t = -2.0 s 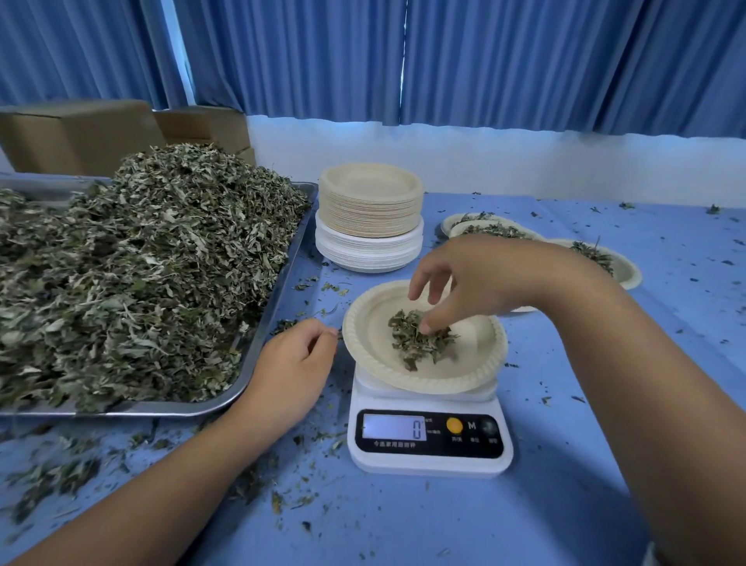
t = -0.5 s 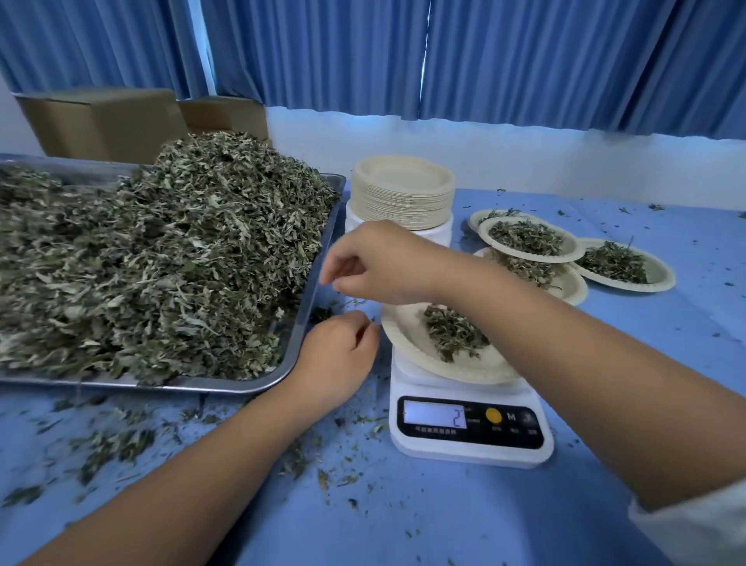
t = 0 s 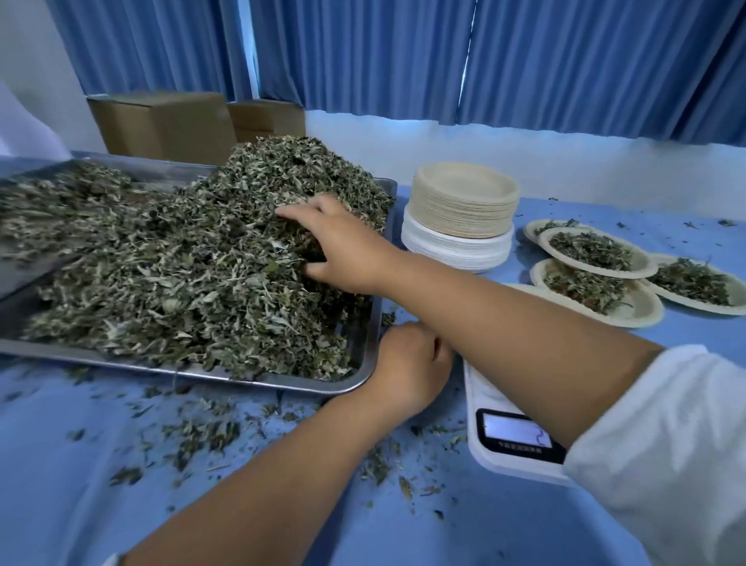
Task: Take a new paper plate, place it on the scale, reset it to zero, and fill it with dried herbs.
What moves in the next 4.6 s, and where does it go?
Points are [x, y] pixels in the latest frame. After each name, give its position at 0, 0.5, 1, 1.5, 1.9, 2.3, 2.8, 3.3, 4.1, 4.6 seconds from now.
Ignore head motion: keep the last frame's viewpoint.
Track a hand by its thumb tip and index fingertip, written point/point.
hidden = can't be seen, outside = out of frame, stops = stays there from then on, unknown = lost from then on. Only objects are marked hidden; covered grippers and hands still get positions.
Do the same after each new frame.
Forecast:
pinch of dried herbs: hidden [322, 259] [334, 263] [419, 247] [540, 262] [533, 331] hidden hidden hidden hidden
left hand: [431, 337]/[422, 355] [442, 328]/[427, 354] [444, 327]/[428, 354] [445, 328]/[429, 354] [442, 329]/[427, 355] [444, 330]/[423, 355] [444, 330]/[426, 356] [446, 329]/[427, 352] [419, 324]/[419, 350] [435, 345]/[434, 344]
right hand: [306, 269]/[278, 206] [315, 265]/[312, 247] [321, 253]/[325, 246] [418, 259]/[432, 260] [545, 270]/[559, 268] [531, 326]/[523, 301] [515, 326]/[515, 318] [507, 300]/[508, 301] [331, 313]/[319, 297] [293, 309]/[284, 277]

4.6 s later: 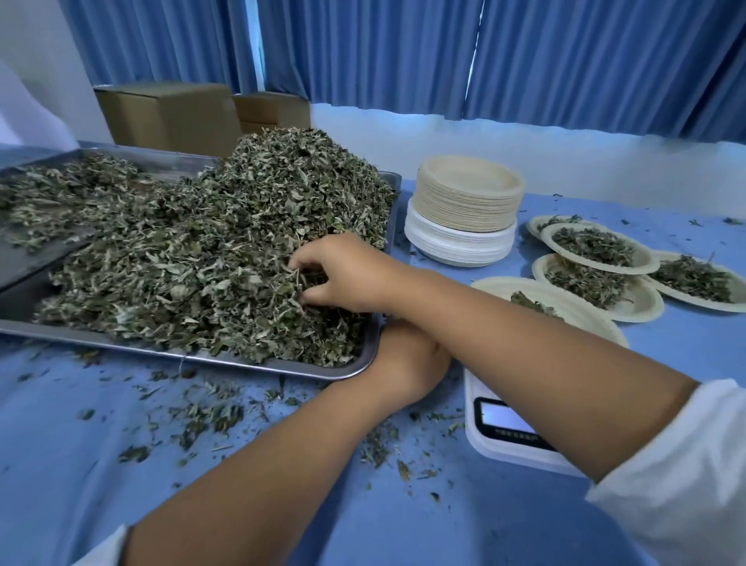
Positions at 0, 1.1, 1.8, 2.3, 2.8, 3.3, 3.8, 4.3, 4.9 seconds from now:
pinch of dried herbs: hidden [346, 227] [405, 204] [539, 292] [543, 316] hidden hidden hidden hidden
left hand: [436, 336]/[436, 335] [446, 321]/[431, 344] [449, 320]/[432, 343] [448, 322]/[430, 347] [449, 326]/[430, 348] [448, 325]/[431, 347] [450, 326]/[431, 348] [449, 324]/[431, 345] [442, 322]/[432, 345]
right hand: [298, 298]/[289, 267] [331, 244]/[371, 234] [408, 215]/[410, 214] [535, 304]/[541, 294] [523, 294]/[524, 292] [521, 294]/[532, 288] [516, 274]/[533, 280] [497, 270]/[503, 275] [344, 305]/[342, 284]

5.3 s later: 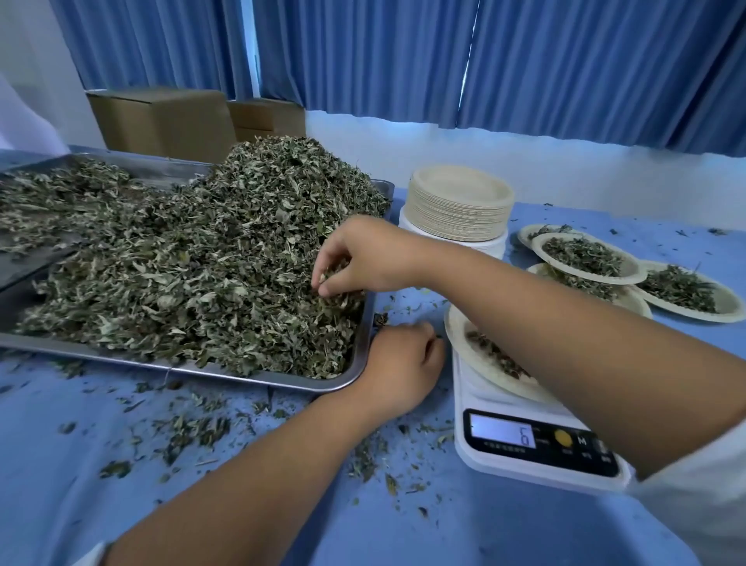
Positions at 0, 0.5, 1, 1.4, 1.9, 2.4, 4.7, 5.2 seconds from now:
pinch of dried herbs: [331, 287] [457, 254] [535, 307] hidden hidden hidden hidden hidden
pinch of dried herbs: hidden hidden hidden hidden hidden hidden [332, 316] [340, 254]
left hand: [439, 332]/[423, 359] [437, 331]/[423, 355] [436, 333]/[420, 357] [438, 335]/[419, 359] [438, 335]/[416, 355] [437, 336]/[419, 359] [425, 324]/[422, 334] [434, 328]/[417, 352]
right hand: [316, 292]/[310, 286] [445, 253]/[441, 241] [509, 314]/[524, 297] [509, 312]/[512, 309] [515, 309]/[513, 305] [515, 295]/[516, 295] [328, 324]/[318, 304] [331, 254]/[327, 247]

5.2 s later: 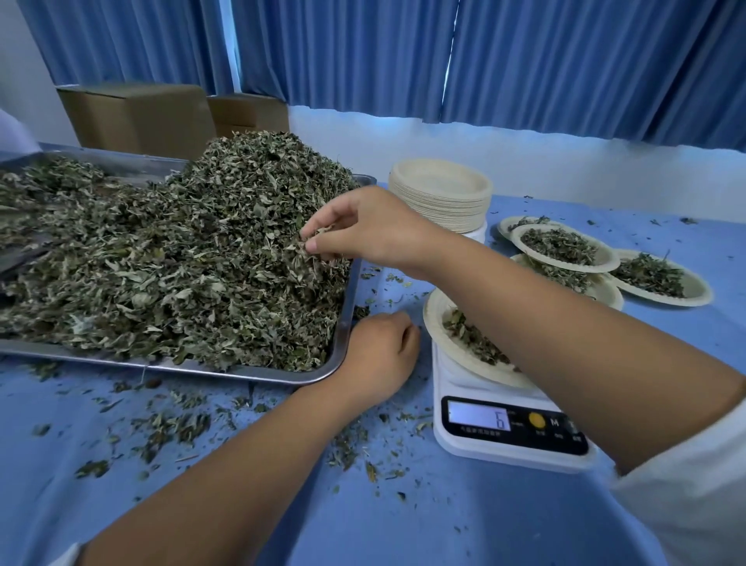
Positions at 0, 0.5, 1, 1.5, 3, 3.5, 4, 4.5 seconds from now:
beige paper plate: [480, 338] [480, 338] [480, 338] [480, 338] [480, 338] [480, 338] [499, 324] [596, 249]
pinch of dried herbs: [317, 247] [466, 254] [471, 310] hidden hidden hidden hidden hidden
left hand: [414, 318]/[397, 343] [411, 318]/[400, 342] [410, 323]/[399, 346] [413, 323]/[399, 347] [411, 322]/[400, 349] [413, 303]/[422, 333] [438, 302]/[441, 294] [533, 240]/[539, 241]
right hand: [308, 248]/[304, 241] [474, 249]/[470, 240] [460, 295]/[473, 290] [479, 285]/[480, 286] [479, 283]/[484, 286] [565, 281]/[558, 284] [568, 319]/[579, 331] [655, 263]/[666, 265]

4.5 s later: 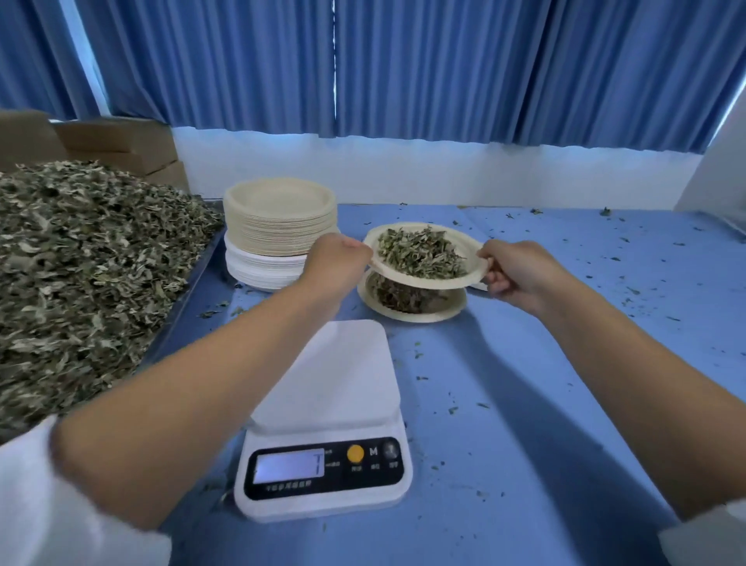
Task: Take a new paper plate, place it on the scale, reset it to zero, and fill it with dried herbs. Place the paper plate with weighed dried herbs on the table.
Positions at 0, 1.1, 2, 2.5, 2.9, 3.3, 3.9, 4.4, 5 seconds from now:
beige paper plate: [280, 200] [280, 200] [277, 196] [279, 189] [279, 179] [288, 198] [317, 341] [316, 358] [316, 344]
left hand: [365, 253]/[369, 254] [368, 231]/[371, 243] [259, 204]/[262, 220] [259, 190]/[265, 208] [257, 185]/[263, 204] [272, 210]/[284, 214] [286, 409]/[310, 391] [292, 417]/[315, 401] [247, 362]/[272, 352]
right hand: [480, 260]/[486, 261] [430, 227]/[447, 233] [295, 214]/[291, 219] [296, 198]/[289, 205] [297, 192]/[290, 197] [322, 223]/[316, 222] [357, 401]/[357, 380] [354, 411]/[354, 394] [380, 374]/[377, 372]

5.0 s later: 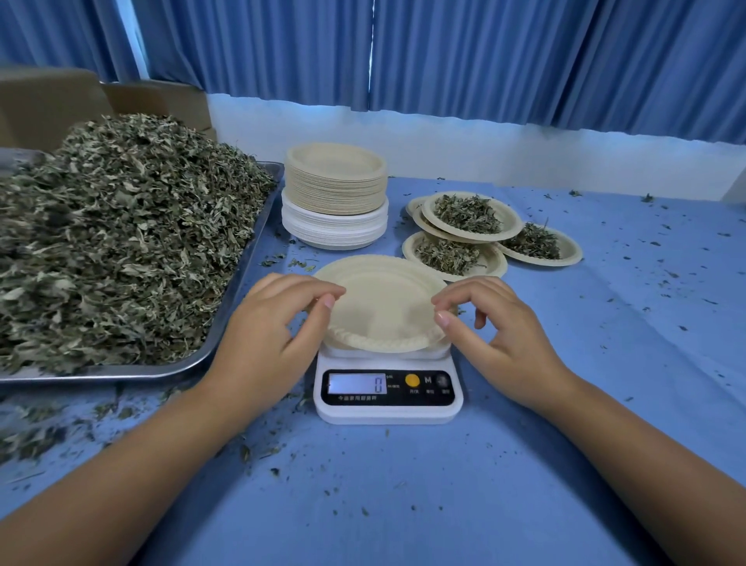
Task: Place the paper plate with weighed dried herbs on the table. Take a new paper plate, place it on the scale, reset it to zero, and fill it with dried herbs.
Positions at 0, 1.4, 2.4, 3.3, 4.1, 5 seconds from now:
pinch of dried herbs: hidden hidden [211, 237] [385, 298] [377, 303] [382, 303]
left hand: [327, 293]/[344, 289] [178, 312]/[172, 305] [209, 276]/[180, 253] [206, 293]/[209, 296] [285, 299]/[286, 310] [284, 337]/[302, 288]
right hand: [440, 313]/[434, 315] [188, 320]/[189, 299] [182, 224]/[191, 217] [356, 295]/[367, 279] [347, 293]/[351, 286] [264, 248]/[254, 248]

